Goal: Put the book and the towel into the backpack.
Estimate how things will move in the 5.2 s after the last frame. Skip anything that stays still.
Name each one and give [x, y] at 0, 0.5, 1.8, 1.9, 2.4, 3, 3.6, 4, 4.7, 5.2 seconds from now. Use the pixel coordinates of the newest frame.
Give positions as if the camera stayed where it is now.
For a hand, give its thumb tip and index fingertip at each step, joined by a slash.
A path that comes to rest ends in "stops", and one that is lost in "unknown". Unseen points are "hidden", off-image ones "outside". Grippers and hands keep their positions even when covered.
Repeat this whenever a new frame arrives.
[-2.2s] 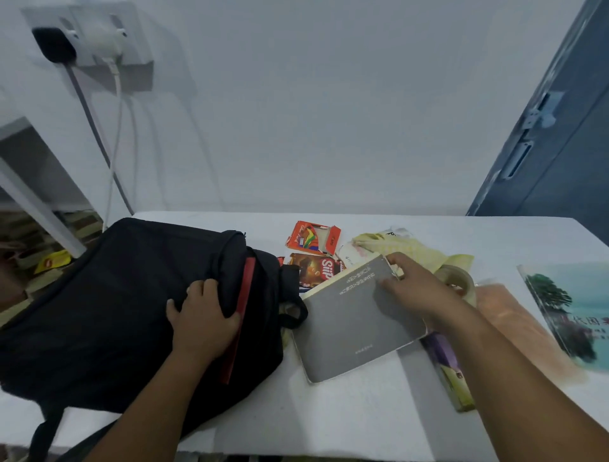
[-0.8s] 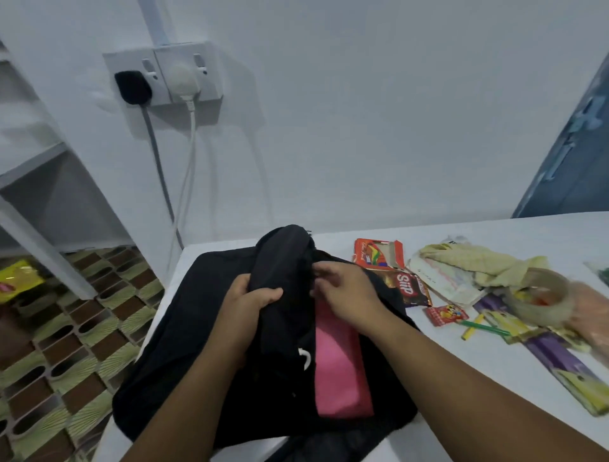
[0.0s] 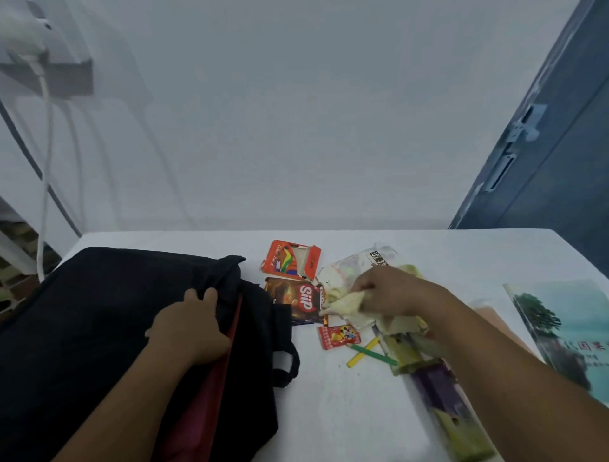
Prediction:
black backpack: [138, 352] [119, 355] [164, 344] [165, 343] [166, 338] [181, 339] [194, 301] stops
worn white book with pastel cover: [357, 274] [357, 274] [231, 268] [222, 275] [181, 287] hidden hidden hidden hidden hidden
teal book with tree cover: [566, 333] [566, 333] [566, 333] [566, 333] [566, 333] [566, 333] [566, 333] [566, 333] [589, 285] [342, 274]
left hand: [222, 336]/[212, 300] [223, 330]/[213, 297] [95, 306]/[107, 281] [79, 300]/[88, 277] [85, 294]/[87, 270] [99, 304]/[102, 281] [352, 324]/[354, 327] [548, 371]/[557, 371] [541, 295]/[509, 257] [290, 268]/[278, 260]
right hand: [365, 306]/[353, 302] [372, 286]/[393, 268] [273, 262]/[281, 250] [262, 278]/[268, 269] [181, 282]/[189, 281] [163, 326]/[152, 330] [408, 327]/[400, 321] outside outside [397, 278]/[402, 253]

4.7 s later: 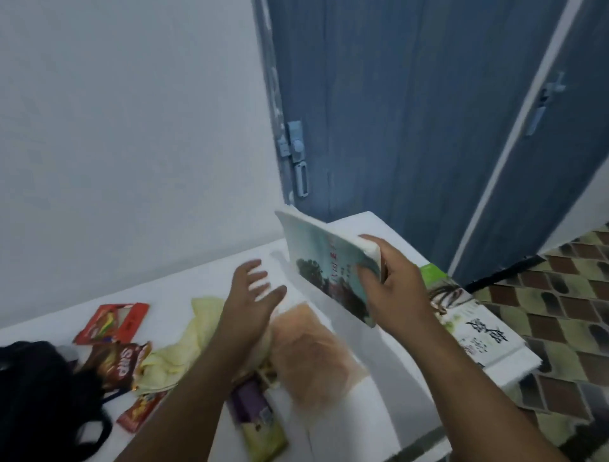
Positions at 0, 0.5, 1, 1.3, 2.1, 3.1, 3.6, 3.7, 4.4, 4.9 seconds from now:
black backpack: [43, 405] [43, 405] outside outside outside outside outside stops
teal book with tree cover: [330, 265] [124, 330] [76, 308] outside outside hidden hidden hidden hidden hidden
green and white book: [468, 319] [468, 319] [468, 319] [468, 319] [468, 319] [468, 319] [468, 319] [468, 319] [446, 321] [408, 326]
left hand: [286, 288]/[264, 263] [15, 355]/[21, 345] outside outside outside outside [161, 336]/[160, 327] [228, 331]/[229, 323] [415, 310]/[389, 279] [358, 309]/[362, 305]
right hand: [361, 264]/[354, 240] [149, 320]/[147, 296] [81, 315]/[85, 292] outside outside outside [238, 342]/[233, 334] [302, 342]/[295, 332] [461, 363]/[505, 358] [460, 353]/[462, 334]

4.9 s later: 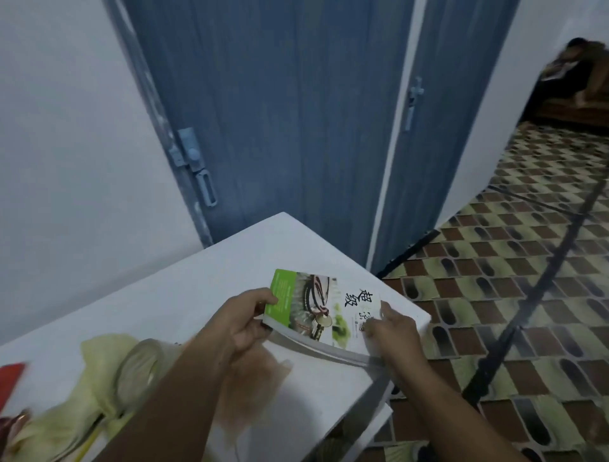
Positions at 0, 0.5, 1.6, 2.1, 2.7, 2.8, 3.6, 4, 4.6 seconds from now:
green and white book: [324, 314] [46, 362] outside outside outside outside hidden hidden hidden
yellow striped towel: [76, 400] [76, 400] [76, 400] [76, 400] [76, 400] [76, 400] [76, 400] [67, 401] [91, 329]
left hand: [273, 309]/[276, 304] outside outside unknown
right hand: [367, 327]/[369, 310] [111, 341]/[110, 323] outside outside outside outside outside [52, 421]/[71, 380] [129, 278]/[129, 284]

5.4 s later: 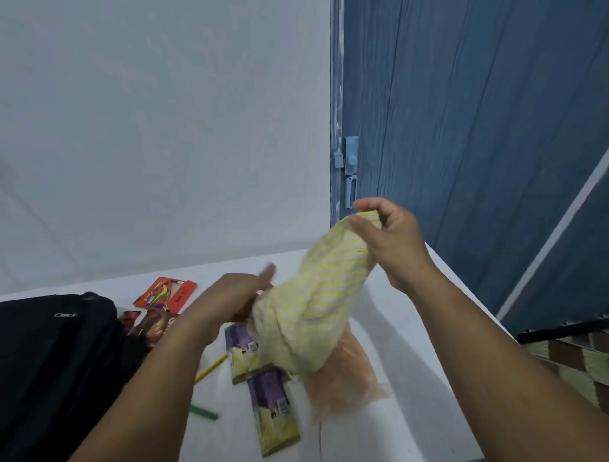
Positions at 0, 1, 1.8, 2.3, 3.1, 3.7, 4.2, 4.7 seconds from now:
black backpack: [57, 371] [57, 371] [57, 371] [57, 371] [57, 371] [57, 371] outside [37, 420]
yellow striped towel: [314, 297] [292, 284] [281, 242] [286, 276] [262, 256] [253, 310] [168, 301] [72, 324]
left hand: [278, 262]/[274, 298] [242, 264]/[238, 256] [238, 216]/[242, 228] [249, 269]/[256, 261] [243, 240]/[259, 238] [225, 299]/[235, 299] [120, 340]/[86, 327] outside
right hand: [349, 220]/[351, 209] [321, 229]/[325, 209] [329, 198]/[325, 212] [318, 260]/[311, 249] [282, 256]/[292, 245] [271, 289]/[259, 286] [180, 298]/[176, 287] [75, 320]/[79, 305]

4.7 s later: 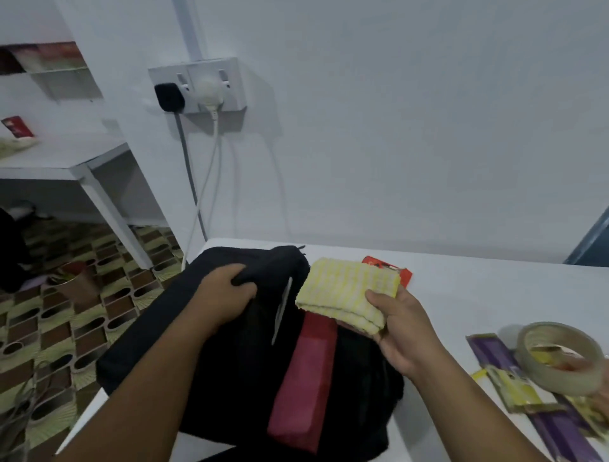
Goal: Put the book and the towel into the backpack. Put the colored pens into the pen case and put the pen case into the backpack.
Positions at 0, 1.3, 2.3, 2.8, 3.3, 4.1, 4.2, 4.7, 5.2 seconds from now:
black backpack: [243, 352] [225, 327] [236, 321] [240, 333] [253, 327] [224, 355] [214, 356] stops
yellow striped towel: [347, 294] [243, 274] hidden hidden hidden hidden hidden hidden hidden
red cardboard pen case: [390, 270] [390, 270] [390, 270] [390, 270] [390, 270] [386, 276] [390, 276] [390, 277] [416, 304]
left hand: [250, 291]/[254, 286] [209, 242]/[227, 217] [222, 241]/[235, 214] [277, 271]/[270, 260] [377, 303]/[373, 317] [341, 362]/[322, 356] [321, 357]/[308, 350] [319, 356]/[311, 354] [346, 357]/[334, 309]
right hand: [365, 294]/[360, 278] [238, 257]/[218, 259] unknown

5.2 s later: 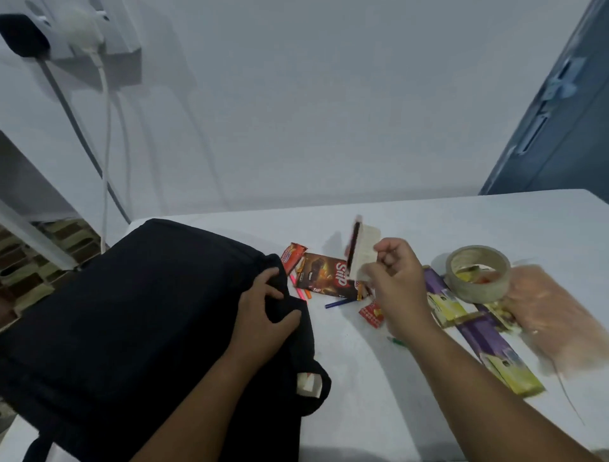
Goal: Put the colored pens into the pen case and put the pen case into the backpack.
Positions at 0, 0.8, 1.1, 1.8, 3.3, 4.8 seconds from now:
red cardboard pen case: [360, 250] [255, 293] [269, 307] [289, 309] [366, 333] [384, 399]
pink pen: [298, 288] hidden hidden [349, 315] [378, 356] [413, 414]
green pen: [397, 341] [397, 341] [397, 341] [397, 341] hidden [423, 402]
left hand: [300, 313]/[282, 270] [267, 342]/[243, 265] [279, 341]/[253, 280] [299, 336]/[270, 281] [381, 372]/[358, 316] [398, 435]/[375, 374]
right hand: [369, 269]/[374, 251] [314, 270]/[305, 263] [314, 288]/[306, 294] [350, 312]/[337, 286] [385, 357]/[377, 356] [432, 393]/[426, 393]

